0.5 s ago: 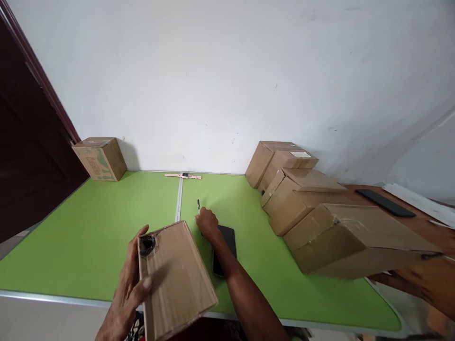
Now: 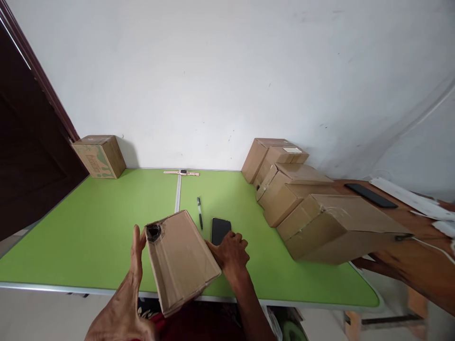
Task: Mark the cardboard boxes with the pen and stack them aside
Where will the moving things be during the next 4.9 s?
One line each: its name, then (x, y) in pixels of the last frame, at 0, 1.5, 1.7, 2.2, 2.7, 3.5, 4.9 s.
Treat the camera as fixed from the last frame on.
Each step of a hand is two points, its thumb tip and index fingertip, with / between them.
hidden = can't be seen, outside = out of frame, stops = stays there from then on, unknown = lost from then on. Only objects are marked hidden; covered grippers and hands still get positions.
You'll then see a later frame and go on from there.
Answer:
smartphone: (221, 233) (249, 252) (212, 257) (187, 247) (173, 272) (231, 232) (218, 212)
small cardboard box with corner hole: (181, 260) (181, 251) (171, 251) (158, 258) (196, 240) hidden (169, 225)
left hand: (173, 335)/(135, 234) (179, 294)/(143, 229) (180, 290)/(144, 227) (175, 304)/(145, 227) (164, 320)/(165, 229) unknown
right hand: (208, 239)/(228, 236) (253, 253)/(239, 238) (222, 253)/(205, 245) (204, 226)/(171, 230) (186, 240)/(148, 259) (247, 216)/(215, 216) (188, 216)/(183, 215)

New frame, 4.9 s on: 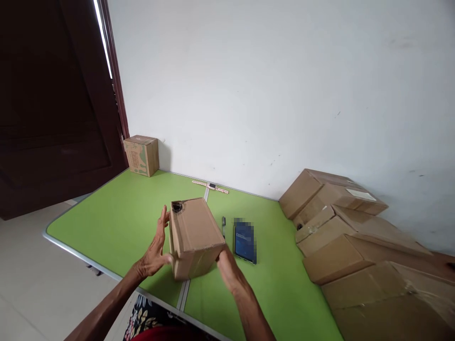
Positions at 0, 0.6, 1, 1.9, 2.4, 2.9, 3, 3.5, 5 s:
small cardboard box with corner hole: (196, 237) (200, 225) (164, 211) (136, 165) (136, 163) (133, 166) stops
long taped cardboard box with corner hole: (391, 303) (391, 303) (391, 303) (391, 303) (391, 303) (391, 303) (391, 303) (391, 303) (251, 255)
left hand: (171, 256)/(164, 211) (177, 236)/(169, 185) (160, 223)/(135, 185) (144, 177)/(119, 164) (145, 174)/(123, 168) (180, 223)/(167, 208) (202, 237)/(190, 216) (331, 268)/(317, 258) (240, 293)/(234, 217)
right hand: (216, 233)/(209, 230) (238, 209)/(217, 203) (183, 225)/(183, 203) (148, 219)/(148, 209) (145, 219)/(147, 208) (239, 281)/(245, 259) (352, 331)/(368, 316) outside (265, 247)/(241, 238)

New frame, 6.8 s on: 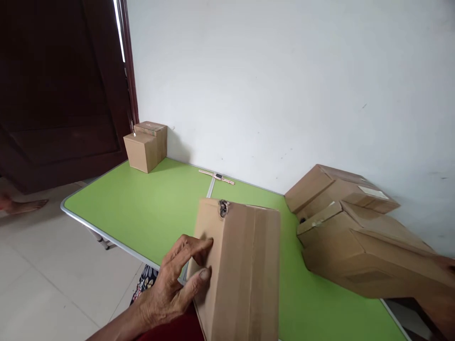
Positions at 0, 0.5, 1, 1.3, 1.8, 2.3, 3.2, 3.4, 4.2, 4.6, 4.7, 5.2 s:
black and clear pen: (227, 219) (227, 219) (227, 219) (227, 219) (227, 219) (227, 219) (227, 219) (223, 218) (270, 267) (259, 262) (257, 262) (275, 255)
long taped cardboard box with corner hole: (238, 270) (216, 289) (196, 302) (205, 299) (200, 293) (201, 304) (204, 279) (202, 278) (197, 287) stops
left hand: (204, 274)/(211, 244) (215, 324)/(191, 215) (196, 270)/(187, 238) (208, 266)/(200, 242) (208, 250)/(200, 244) (212, 255)/(202, 254) (209, 249)/(200, 249) (213, 253)/(199, 251) (213, 262)/(198, 248) stops

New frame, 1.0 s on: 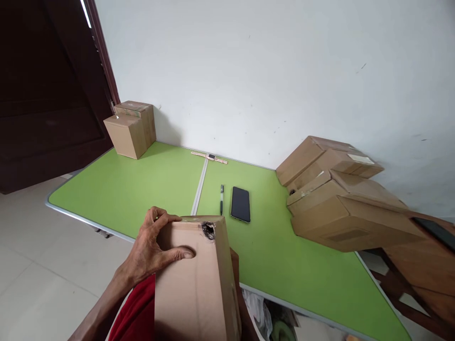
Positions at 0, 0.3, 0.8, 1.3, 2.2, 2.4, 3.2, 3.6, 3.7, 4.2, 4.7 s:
black and clear pen: (221, 200) (221, 200) (221, 200) (221, 200) (221, 200) (219, 195) (266, 232) (255, 231) (253, 231) (272, 225) (224, 193)
long taped cardboard box with corner hole: (196, 279) (202, 278) (195, 275) (197, 284) (200, 265) (198, 264) (194, 270) (196, 270) (195, 270) (195, 271) (197, 267)
left hand: (193, 250)/(183, 221) (205, 245)/(196, 224) (204, 230)/(196, 225) (209, 234)/(199, 234) (206, 228)/(196, 229) (209, 232)/(196, 231) (211, 241)/(195, 229) stops
right hand: (221, 238)/(221, 253) (239, 234)/(230, 221) (223, 231)/(222, 215) (223, 239)/(220, 224) (213, 205)/(218, 202) (214, 201)/(217, 206) (233, 230)/(227, 227) (225, 230)/(219, 225) (225, 230)/(219, 227) (247, 224)/(242, 227) (213, 203)/(219, 202)

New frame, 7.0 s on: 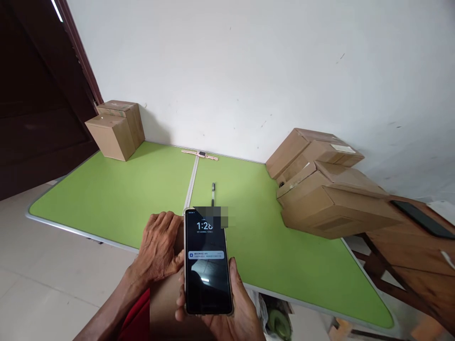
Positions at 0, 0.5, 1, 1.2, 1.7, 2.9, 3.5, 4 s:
smartphone: (208, 261) (223, 257) (247, 216) (245, 214) (240, 217) (244, 213) stops
long taped cardboard box with corner hole: (169, 289) (179, 285) (186, 279) (184, 277) (180, 278) (152, 227) (161, 204) (131, 189)
left hand: (193, 243)/(182, 236) (194, 240)/(183, 233) (190, 238)/(182, 232) (190, 238)/(183, 231) (189, 239)/(181, 231) (115, 244)/(112, 209) (119, 231)/(118, 200) unknown
right hand: (228, 255)/(189, 261) (249, 254)/(206, 259) (258, 214)/(240, 215) (256, 213)/(239, 213) (261, 228)/(249, 225) (189, 227)/(186, 209) (191, 208)/(190, 195) (138, 233)/(162, 202)

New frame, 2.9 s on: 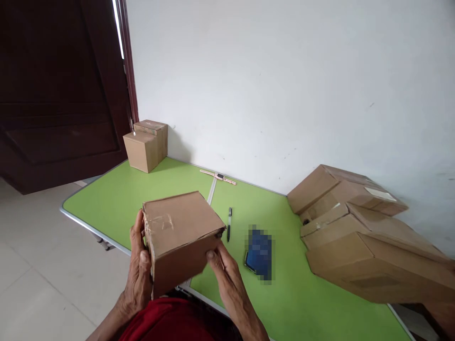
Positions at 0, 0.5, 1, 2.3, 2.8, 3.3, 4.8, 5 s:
long taped cardboard box with corner hole: (181, 242) (180, 219) (154, 199) (134, 155) stops
flat cardboard box with round hole: (373, 267) (373, 267) (373, 267) (373, 267) (373, 267) (373, 267) (236, 300) (224, 263)
left hand: (141, 251)/(139, 216) (141, 239)/(142, 209) unknown
right hand: (209, 249)/(205, 229) (209, 230)/(207, 216) (151, 245)/(178, 218) (141, 238)/(151, 216) (350, 263)/outside (395, 277)/(432, 293) unknown

